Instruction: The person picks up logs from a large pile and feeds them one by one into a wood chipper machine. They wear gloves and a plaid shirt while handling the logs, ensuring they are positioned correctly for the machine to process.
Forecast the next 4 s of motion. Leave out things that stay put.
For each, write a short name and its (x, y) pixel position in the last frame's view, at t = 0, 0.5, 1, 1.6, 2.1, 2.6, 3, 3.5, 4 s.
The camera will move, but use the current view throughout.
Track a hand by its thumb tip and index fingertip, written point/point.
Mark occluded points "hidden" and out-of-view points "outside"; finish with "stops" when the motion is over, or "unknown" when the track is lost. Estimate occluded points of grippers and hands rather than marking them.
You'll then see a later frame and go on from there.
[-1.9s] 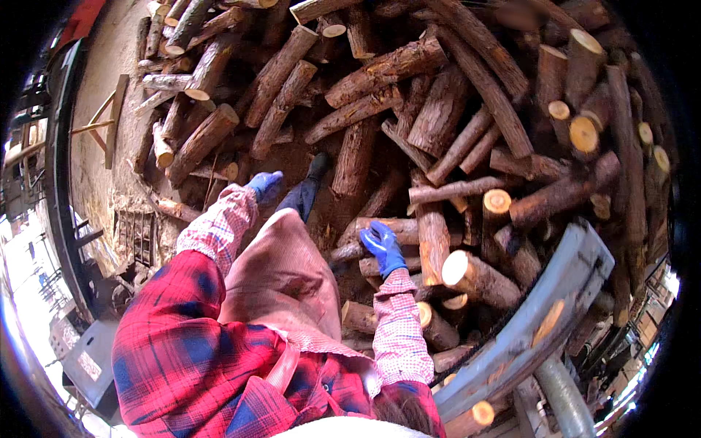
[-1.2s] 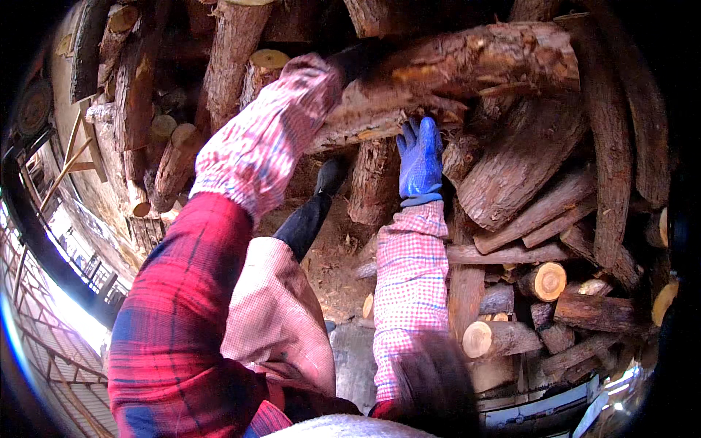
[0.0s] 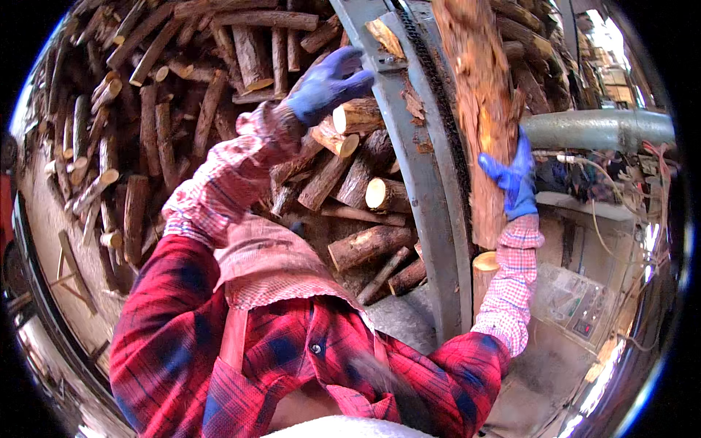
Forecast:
thick log with peeling bark: (482, 109) (468, 154) (452, 182) stops
thick log with a white cut end: (359, 115) (359, 115) (359, 115) (383, 128) (384, 143) (382, 162) stops
thick log with an orange scar: (332, 134) (332, 134) (332, 134) (332, 134) (332, 134) (294, 141) (277, 148) (263, 207) (322, 204)
left hand: (361, 76)/(353, 56) (236, 215)/(230, 217) (336, 122)/(325, 115) (365, 139)/(350, 126) (369, 192)/(358, 175) (286, 136)/(298, 139) (275, 143)/(279, 148) (260, 194)/(268, 201) (307, 203)/(309, 195)
right hand: (477, 157)/(509, 124) (449, 191)/(473, 171) (406, 140)/(394, 142) (415, 143)/(403, 141) (364, 172)/(373, 159) (308, 153)/(316, 155) (305, 138)/(290, 146) (271, 206)/(273, 207) (333, 226)/(346, 195)

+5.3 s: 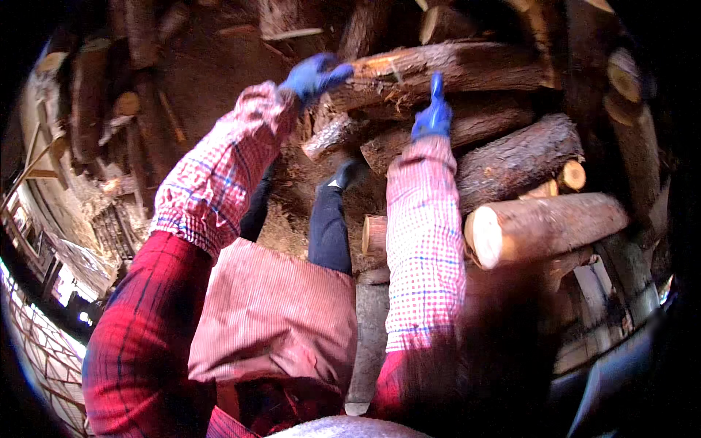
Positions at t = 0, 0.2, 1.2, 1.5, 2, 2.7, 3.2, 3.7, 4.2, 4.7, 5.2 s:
long rough log with an orange patch: (438, 71) (437, 76) outside outside (580, 369) outside stops
left hand: (348, 70)/(337, 64) (384, 69)/(377, 64) outside outside (314, 316)/(301, 282) (256, 279)/(251, 275) (316, 172)/(304, 166) (255, 213)/(251, 209) (191, 197)/(201, 199) (134, 61)/(138, 66) (171, 58)/(185, 60)
right hand: (435, 77)/(432, 78) (454, 73)/(442, 65) (456, 404)/(391, 412) unknown

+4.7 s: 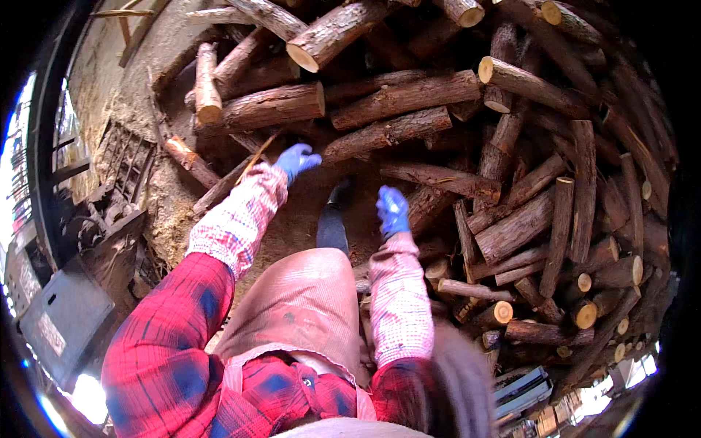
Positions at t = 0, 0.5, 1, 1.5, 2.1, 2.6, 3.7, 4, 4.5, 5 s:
straight knotty brown log: (405, 99) (419, 103) (339, 171) (328, 328) outside outside stops
slim grey-brown log with a knot: (325, 355) (325, 355) (325, 355) (325, 355) (325, 355) (325, 355) (296, 343) (292, 368) outside outside
slim reddish log: (367, 323) (367, 323) (367, 323) (367, 323) (367, 323) (367, 323) (322, 311) (287, 346) outside outside
left hand: (318, 160)/(308, 149) (332, 183)/(334, 189) (329, 146)/(351, 157) (301, 380)/(314, 348) (327, 430)/(345, 425) (305, 363)/(317, 350) (319, 313)/(322, 307) (281, 354)/(276, 342) outside/(336, 428) outside
right hand: (383, 189)/(385, 191) (487, 88)/(490, 85) (353, 223)/(363, 211) (333, 348)/(350, 334) outside outside (307, 350)/(308, 349) (284, 370)/(282, 359) outside outside

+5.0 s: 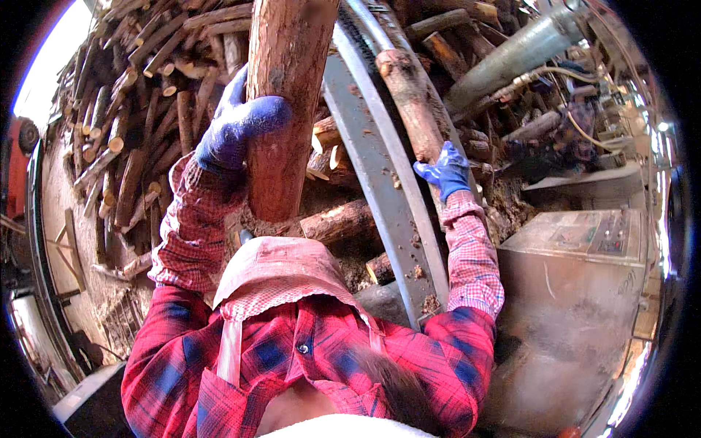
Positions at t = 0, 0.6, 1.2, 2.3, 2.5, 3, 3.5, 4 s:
slim grey-brown log with a knot: (419, 120) (440, 168) (440, 168) (440, 168) hidden hidden hidden hidden
slim reddish log: (287, 99) (401, 162) (439, 15) (395, 64) stops
slim scaly-barked log: (264, 154) (264, 154) (264, 154) (264, 154) (264, 154) (271, 164) (244, 183) (238, 170)
rough brown log with a tan cut end: (248, 142) (248, 142) (248, 142) (248, 142) (248, 142) (246, 157) (221, 173) (189, 167)
left hand: (281, 106)/(292, 63) (382, 204)/(385, 181) (314, 64)/(301, 35) (219, 197)/(220, 204) (236, 174)/(232, 182) (257, 159)/(248, 160) (226, 180)/(231, 179) (194, 173)/(204, 184)
right hand: (420, 166)/(447, 147) (353, 212)/(405, 190) (421, 31)/(455, 10) (259, 190)/(275, 188) (249, 185)/(261, 190) (266, 172)/(263, 184) (244, 169)/(239, 179) (230, 169)/(232, 173)

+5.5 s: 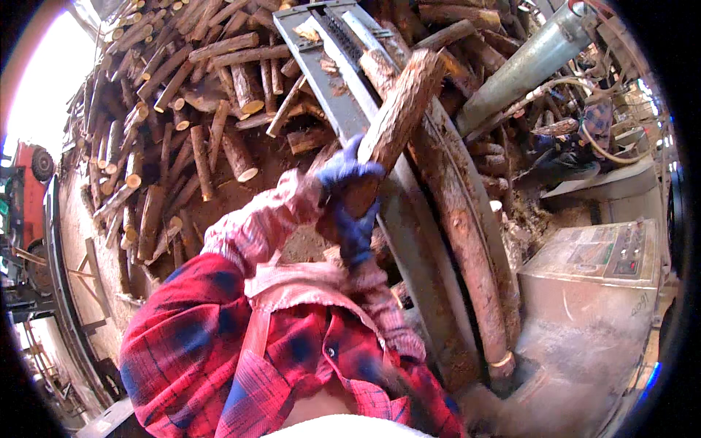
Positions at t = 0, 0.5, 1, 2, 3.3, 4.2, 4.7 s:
rough brown log with a tan cut end: (389, 131) (378, 6) (362, 44) (313, 55) (313, 55) (313, 55) hidden
thin pinkish-brown log: (287, 105) (287, 105) (287, 105) (287, 105) (280, 110) (249, 35) (358, 44)
left hand: (379, 172)/(365, 136) (347, 74)/(322, 34) (217, 283)/(212, 287) (192, 215)/(193, 220) (208, 246)/(212, 253) (257, 52)/(266, 51) (232, 120)/(229, 114)
right hand: (333, 205)/(365, 190) (368, 49)/(384, 30) (382, 84)/(402, 59) (271, 138)/(286, 136) (270, 115)/(276, 120) (256, 89)/(285, 73) (383, 82)/(400, 71)

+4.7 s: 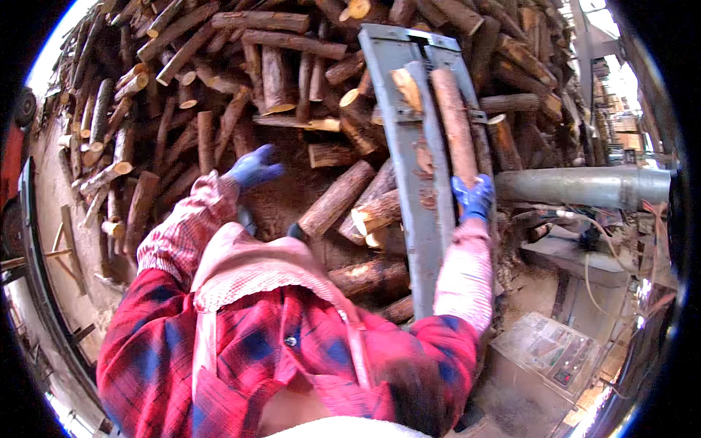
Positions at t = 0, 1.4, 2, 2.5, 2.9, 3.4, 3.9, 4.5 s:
thin pinkish-brown log: (456, 129) hidden (460, 231) (460, 231) hidden hidden hidden hidden
long smooth brown log: (294, 44) (264, 49) (217, 145) (454, 89) (461, 127) (385, 131) hidden hidden
brown log with stripped yellow patches: (261, 21) (261, 21) (261, 21) (261, 21) (261, 21) (261, 21) (224, 218) (250, 240)
left hand: (282, 169)/(272, 148) (223, 197)/(226, 204) (229, 142)/(239, 146) (374, 150)/(372, 112) (234, 227)/(221, 229) (221, 241)/(221, 249) (211, 209)/(205, 218) (250, 233)/(253, 232)
right hand: (459, 178)/(479, 174) (285, 78)/(298, 63) (233, 175)/(235, 175) (448, 110)/(471, 87) (463, 160)/(484, 149) (282, 204)/(291, 180) (304, 254)/(317, 246) (261, 262)/(270, 247)

